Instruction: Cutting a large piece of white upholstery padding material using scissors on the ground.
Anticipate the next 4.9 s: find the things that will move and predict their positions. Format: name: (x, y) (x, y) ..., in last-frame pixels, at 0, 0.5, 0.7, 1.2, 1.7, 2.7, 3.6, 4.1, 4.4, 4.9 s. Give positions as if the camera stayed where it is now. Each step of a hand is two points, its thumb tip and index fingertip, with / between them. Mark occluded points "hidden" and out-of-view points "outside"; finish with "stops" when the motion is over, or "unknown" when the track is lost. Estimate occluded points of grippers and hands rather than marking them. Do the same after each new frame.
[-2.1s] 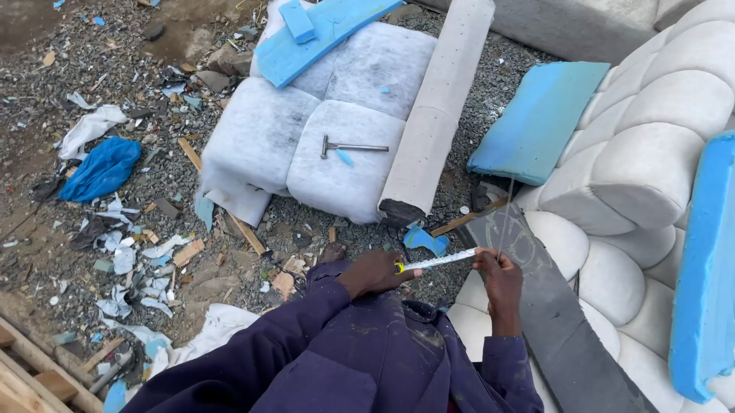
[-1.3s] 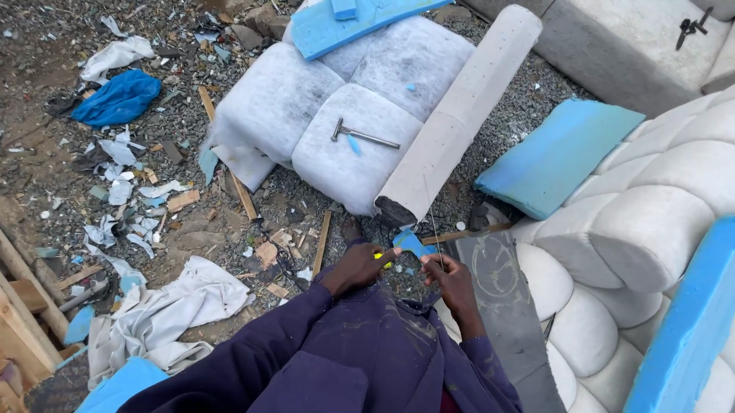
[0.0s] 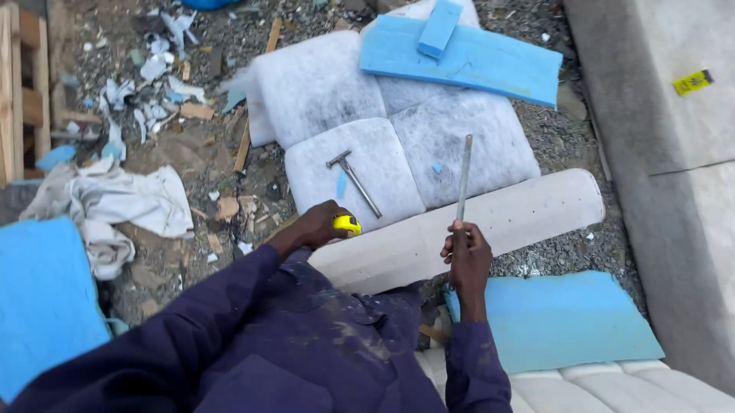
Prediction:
yellow tape measure: (347, 225) (382, 196) (387, 180) (383, 172) (379, 163) stops
metal hacksaw blade: (464, 184) (432, 132) (420, 133) (403, 133) (429, 117) (419, 120) (420, 118) stops
white upholstery padding sheet: (385, 120) (385, 120) (385, 120) (385, 120) (399, 129) (396, 132) (392, 132) (387, 126) stops
left hand: (350, 232)/(350, 218) (384, 195)/(382, 188) (390, 174)/(394, 161) (401, 153)/(404, 151) (406, 158)/(408, 158) (403, 162)/(405, 154) (402, 163)/(404, 155) (393, 135)/(387, 118) (356, 133)/(350, 119) (357, 139)/(351, 124)
right hand: (458, 221)/(447, 231) (435, 155)/(439, 162) (419, 155)/(428, 158) (410, 154)/(416, 151) (437, 136)/(440, 134) (407, 151)/(425, 134) (411, 151)/(426, 136) stops

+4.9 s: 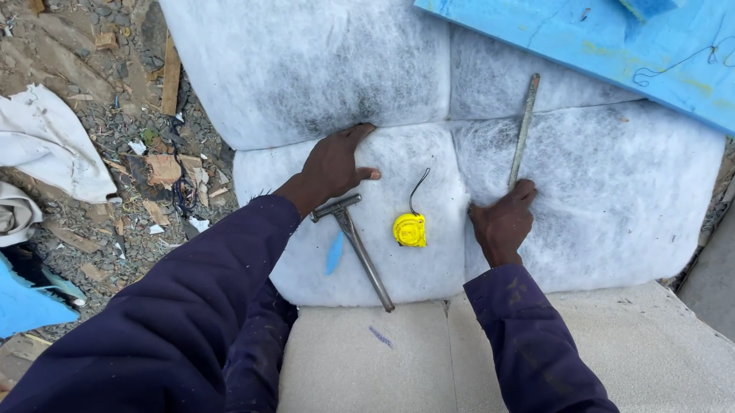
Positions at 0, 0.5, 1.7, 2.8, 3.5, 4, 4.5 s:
left hand: (378, 172)/(371, 126) (379, 170)/(372, 126) (383, 168)/(373, 132) (383, 185)/(384, 182) (394, 152)/(391, 121) (373, 197)/(379, 190) (383, 176)/(349, 134)

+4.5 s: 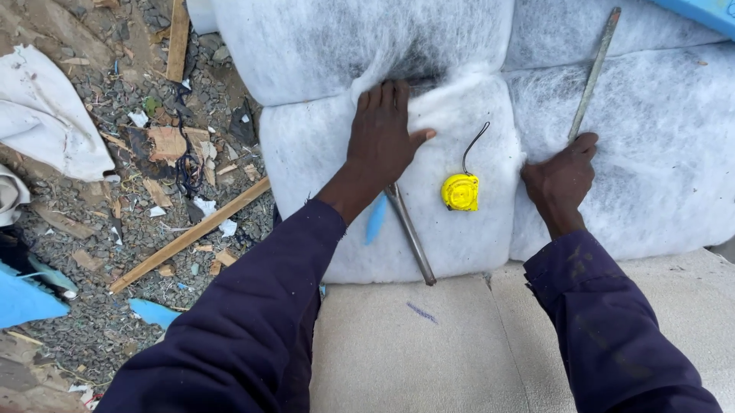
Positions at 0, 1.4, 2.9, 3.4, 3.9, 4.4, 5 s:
metal hacksaw blade: (593, 78) (588, 89) (573, 107) (564, 88) (566, 93) (552, 127) (551, 164)
white upholstery padding sheet: (482, 78) (453, 76) (503, 65) (519, 64) (524, 55) (512, 55) (503, 79)
left hand: (438, 131)/(402, 83) (343, 160)/(334, 158) (444, 50)/(480, 24) (452, 23)/(457, 27) (449, 33)/(451, 25) (443, 29)/(459, 24) outside
right hand: (531, 159)/(574, 145) (521, 155)/(568, 147) (522, 162)/(585, 144) (521, 161)/(574, 141) (534, 167)/(570, 148) (521, 172)/(578, 142) (524, 199)/(569, 198)

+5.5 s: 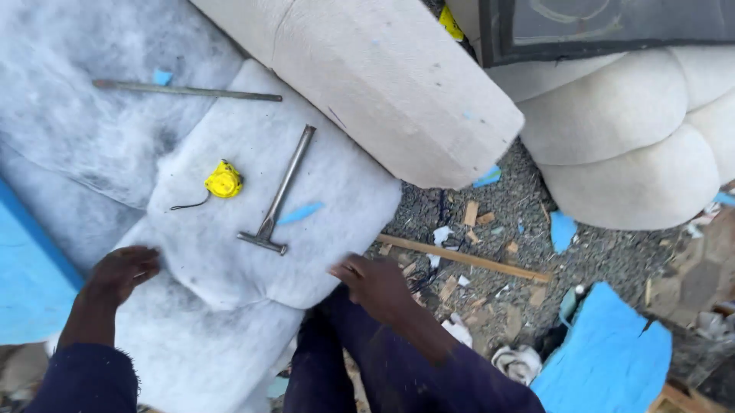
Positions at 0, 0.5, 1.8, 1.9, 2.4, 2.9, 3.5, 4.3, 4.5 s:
large metal scissors: hidden hidden hidden (511, 143) (317, 383) (303, 357) (311, 328) (287, 309) (292, 321)
white upholstery padding sheet: (155, 224) (155, 224) (155, 224) (155, 224) (155, 224) (155, 224) (235, 272) stops
left hand: (145, 255)/(137, 250) (475, 32)/(457, 18) (441, 38)/(434, 36) (402, 99)/(417, 92) (317, 382)/(346, 383) (304, 360)/(330, 378) (251, 297)/(220, 291) (232, 293)/(235, 291) (227, 299)/(235, 289)
right hand: (334, 262)/(335, 262) (599, 133)/(589, 137) unknown

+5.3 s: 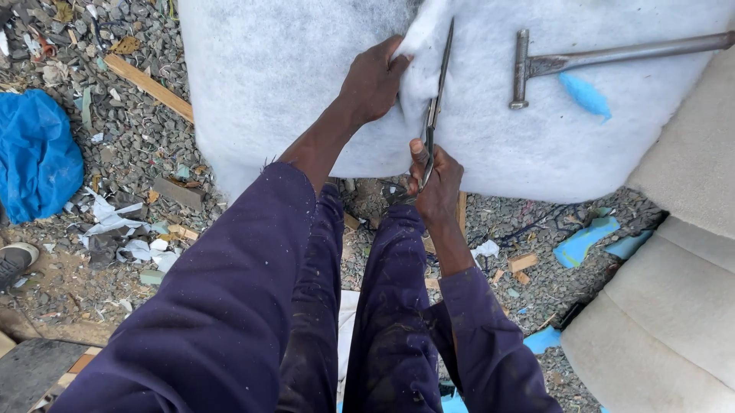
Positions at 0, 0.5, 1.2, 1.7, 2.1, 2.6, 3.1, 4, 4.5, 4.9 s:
large metal scissors: (434, 112) (449, 55) outside outside outside outside outside outside outside outside
white upholstery padding sheet: (423, 48) (432, 4) outside outside outside outside outside outside outside outside
left hand: (409, 55)/(410, 67) (406, 53)/(407, 51) (412, 47)/(409, 73) (412, 55)/(410, 72) (413, 60)/(406, 71) (417, 45)/(408, 71) outside outside outside outside
right hand: (412, 144)/(417, 171) (429, 91)/(432, 128) (442, 6)/(435, 67) outside/(430, 57) outside/(441, 13) outside/(451, 28) outside/(449, 45) outside/(440, 49) outside/(449, 42) outside/(437, 4)

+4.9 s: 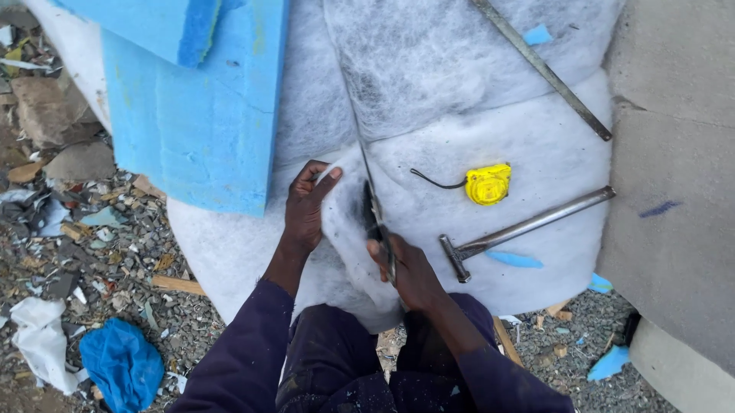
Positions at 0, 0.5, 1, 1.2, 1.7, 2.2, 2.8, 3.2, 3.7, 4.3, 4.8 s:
large metal scissors: (378, 216) (378, 196) (395, 248) (389, 264) (378, 207) (392, 214) (380, 225) (372, 198) (384, 210) (368, 197) (374, 219)
white upholstery padding sheet: (354, 158) (352, 157) (353, 157) (350, 157) (350, 154) (356, 149) (348, 151) (338, 154) (354, 150) (353, 145) (343, 141)
left hand: (339, 172)/(335, 175) (346, 185)/(334, 189) (324, 180)/(315, 179) (321, 181)/(312, 180) (324, 187)/(314, 189) (359, 182)/(338, 153) (339, 159)/(346, 161) (322, 164)/(327, 156) (335, 142)/(333, 122) (336, 161)/(332, 140) (305, 140)/(304, 146)
right hand: (373, 240)/(377, 264) (370, 218)/(384, 251) (397, 273)/(398, 307) (389, 297)/(398, 328) (374, 224)/(379, 254) (394, 250)/(391, 272) (383, 251)/(372, 269) (370, 219)/(378, 248) (385, 238)/(388, 265) (361, 217)/(365, 247) (376, 246)/(374, 269)

